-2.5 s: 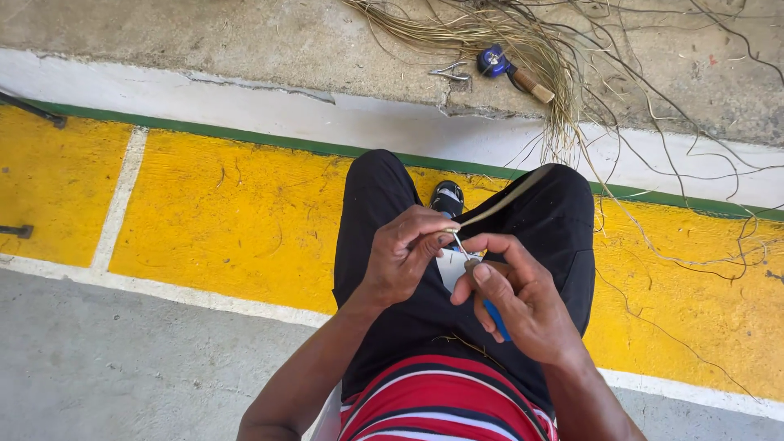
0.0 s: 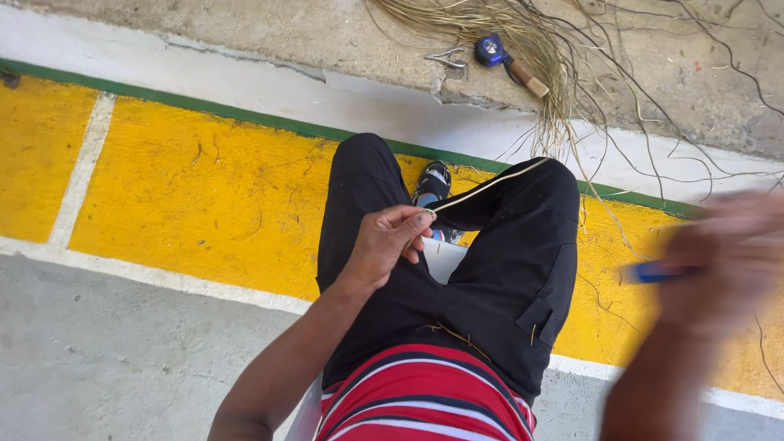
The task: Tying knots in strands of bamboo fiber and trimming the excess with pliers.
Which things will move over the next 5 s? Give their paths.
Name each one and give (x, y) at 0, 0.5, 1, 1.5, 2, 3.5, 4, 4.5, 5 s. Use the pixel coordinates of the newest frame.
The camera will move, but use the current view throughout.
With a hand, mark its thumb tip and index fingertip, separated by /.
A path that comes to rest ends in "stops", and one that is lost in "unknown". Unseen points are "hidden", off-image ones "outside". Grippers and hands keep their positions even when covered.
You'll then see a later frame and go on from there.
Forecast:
knotted bamboo fiber strand: (434, 212) (458, 223) (459, 224) (459, 225) (459, 225) (459, 260) (471, 302) (469, 255) (467, 240)
blue-handled awl: (658, 272) (519, 260) (518, 259) (515, 262) (514, 262) (507, 254) (560, 192) (479, 262) (512, 259)
left hand: (424, 217)/(432, 218) (444, 228)/(456, 226) (444, 229)/(456, 227) (444, 230)/(456, 228) (444, 230)/(457, 228) (449, 262)/(462, 260) (459, 306)/(470, 305) (459, 255)/(469, 261) (459, 246)/(463, 250)
right hand: (724, 242)/(713, 243) (484, 240)/(495, 234) (482, 239)/(493, 231) (482, 240)/(493, 234) (480, 242)/(491, 235) (473, 255)/(469, 243) (593, 128)/(578, 157) (479, 212)/(471, 233) (478, 249)/(483, 245)

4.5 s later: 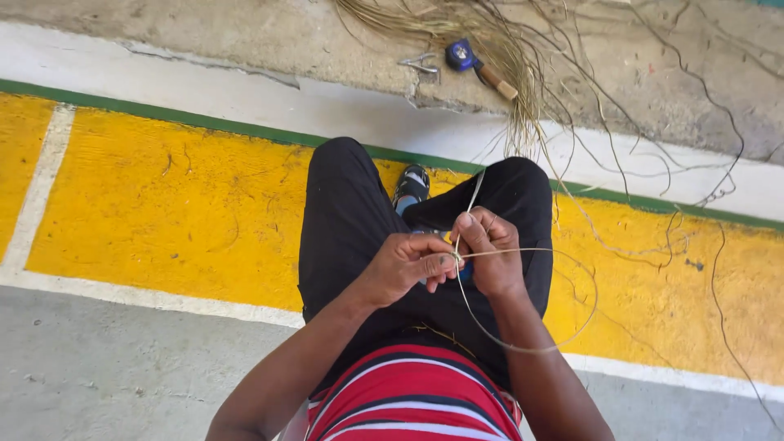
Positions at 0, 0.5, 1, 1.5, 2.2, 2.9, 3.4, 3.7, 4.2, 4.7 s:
knotted bamboo fiber strand: (457, 257) (455, 243) (461, 252) (468, 268) (469, 267) (443, 225) (444, 232) (443, 238) (440, 242) (446, 247)
blue-handled awl: (467, 265) (499, 259) hidden hidden (507, 219) (478, 263) (475, 277) (476, 280) (469, 278) (464, 283)
left hand: (448, 258)/(457, 263) (448, 249)/(451, 253) (450, 257)/(453, 263) (459, 272)/(464, 278) (460, 272)/(464, 276) (441, 233)/(436, 222) (441, 240)/(438, 230) (441, 247)/(438, 235) (428, 255)/(436, 238) (439, 258)/(444, 243)
right hand: (465, 216)/(457, 237) (467, 251)/(470, 247) (483, 231)/(489, 258) (491, 198)/(473, 221) (490, 188)/(489, 218) (469, 276)/(480, 237) (457, 278)/(462, 248) (459, 282)/(461, 252) (449, 279)/(451, 250) (455, 288)/(455, 256)

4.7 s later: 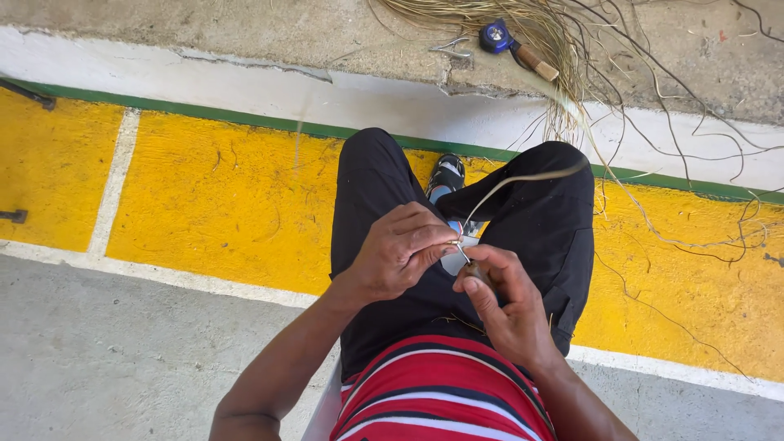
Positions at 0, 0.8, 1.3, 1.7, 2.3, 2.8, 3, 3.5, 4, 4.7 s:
knotted bamboo fiber strand: (458, 240) (458, 224) (442, 238) (427, 216) (461, 226) (461, 229) (462, 230) (465, 231) (468, 237) (473, 278)
blue-handled awl: (479, 277) (510, 249) (513, 251) (515, 252) (519, 255) (508, 253) (509, 257) (502, 257) (502, 264) (526, 252)
left hand: (451, 252)/(456, 236) (450, 235)/(454, 224) (431, 237)/(438, 241) (421, 218)/(430, 226) (450, 228)/(465, 235) (453, 232)/(466, 240) (452, 233)/(466, 241) (454, 236)/(467, 230) (457, 245)/(471, 238) (467, 276)/(472, 276)
right hand: (470, 282)/(470, 249) (495, 242)/(492, 228) unknown

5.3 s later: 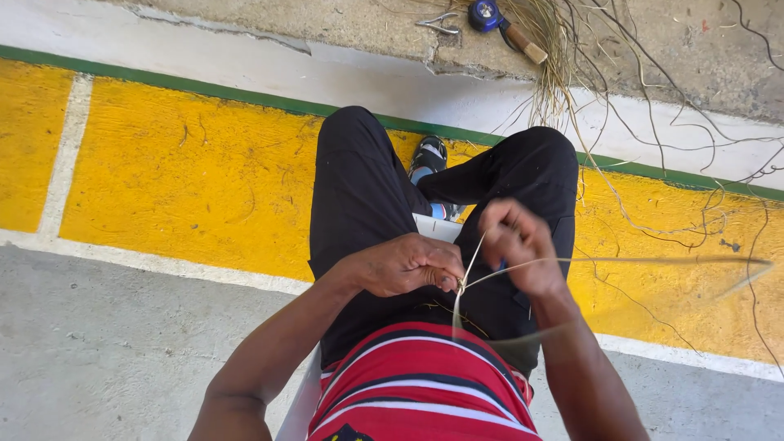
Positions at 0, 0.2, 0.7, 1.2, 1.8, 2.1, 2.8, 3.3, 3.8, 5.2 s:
knotted bamboo fiber strand: (461, 287) (462, 270) (466, 299) (430, 193) (449, 192) (449, 212) (441, 199) (424, 190) (411, 186) (455, 176)
blue-handled awl: (502, 260) (492, 275) (536, 224) (572, 183) (477, 243) (485, 234) (472, 323) (489, 329) stops
wooden-handled knife: (524, 44) (524, 44) (524, 44) (524, 44) (524, 44) (524, 44) (524, 44) (524, 44) (518, 40) (479, 183)
left hand: (453, 288)/(462, 287) (453, 276)/(461, 283) (450, 304)/(459, 312) (421, 200)/(439, 201) (419, 194)/(425, 193) (440, 220)/(447, 206) (432, 202)/(440, 191) (420, 194)/(425, 177) (409, 193)/(410, 179) (454, 185)/(451, 170)
right hand: (485, 235)/(483, 235) (501, 226)/(484, 228) (648, 91)/(637, 119) (566, 119)/(557, 144) (454, 208)/(451, 215) (454, 232)/(457, 235) (474, 333)/(466, 303) (504, 202)/(498, 196) (529, 48)/(519, 50) (473, 184)/(459, 163)

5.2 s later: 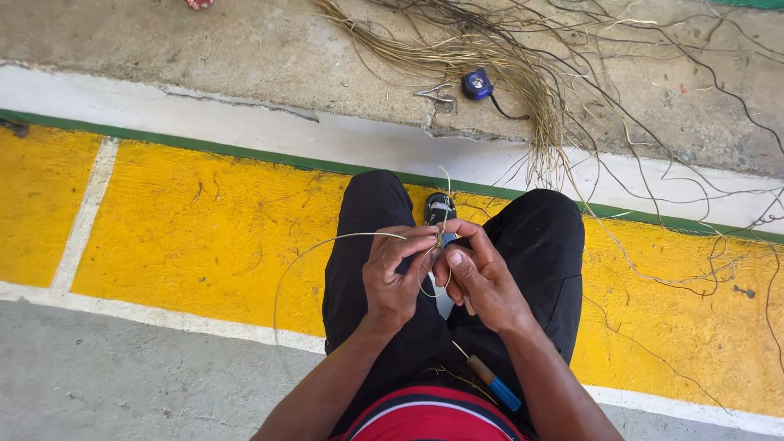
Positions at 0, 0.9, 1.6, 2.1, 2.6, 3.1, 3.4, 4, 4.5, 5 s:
knotted bamboo fiber strand: (437, 241) (422, 244) (473, 339) (472, 335) (456, 310) (446, 314) (444, 310) (450, 321) (450, 318) (450, 313)
wooden-handled knife: (456, 260) (454, 264) (591, 278) (629, 262) (618, 239) (570, 148) (527, 141) (534, 134) (552, 133) (555, 147)
left hand: (437, 249)/(433, 238) (425, 254)/(423, 245) (473, 330)/(474, 330) (470, 324)/(477, 328) (462, 302)/(459, 304) (457, 302)/(454, 305) (455, 300)/(450, 302) (462, 310)/(455, 313) (461, 305)/(455, 310) (457, 298)/(451, 307)
right hand: (455, 250)/(442, 228) (446, 264)/(439, 233) (536, 277)/(538, 268) (578, 261)/(578, 260) (589, 242)/(587, 241) (556, 153)/(556, 153) (525, 155)/(530, 148) (533, 154)/(541, 144) (535, 147)/(538, 145) (531, 163)/(531, 162)

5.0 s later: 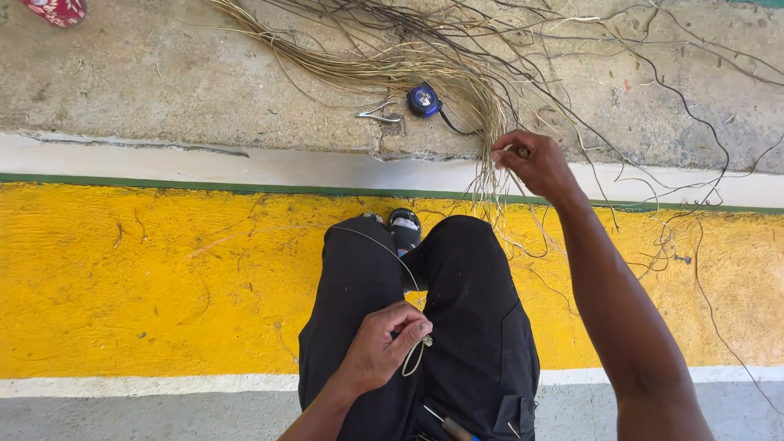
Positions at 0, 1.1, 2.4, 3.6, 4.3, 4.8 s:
knotted bamboo fiber strand: (425, 341) (423, 335) (458, 236) (410, 222) (407, 200) (400, 192)
wooden-handled knife: (522, 152) hidden (481, 247) (594, 245) (643, 204) (620, 210)
long unknotted bamboo fiber strand: (499, 157) (516, 188) (480, 218) (500, 225) (463, 208) (455, 200)
left hand: (431, 326)/(426, 331) (432, 318)/(429, 318) (471, 212)/(468, 222) (408, 192)/(420, 206) (407, 174)/(424, 200) (395, 163)/(416, 191)
right hand: (495, 155)/(495, 152) (514, 197)/(517, 194) (483, 255)/(484, 233) (580, 237)/(588, 228) (628, 201)/(628, 200) (601, 206)/(605, 205)

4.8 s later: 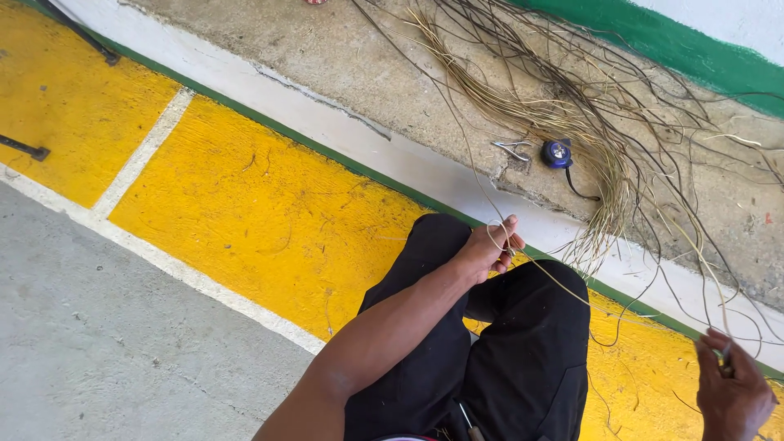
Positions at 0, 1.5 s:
knotted bamboo fiber strand: (505, 243) (580, 323)
wooden-handled knife: (724, 360) (686, 389)
long unknotted bamboo fiber strand: (549, 274) (623, 326)
left hand: (513, 217)/(519, 248) (592, 299)/(596, 308)
right hand: (702, 347)/(707, 349) (659, 357)/(660, 348)

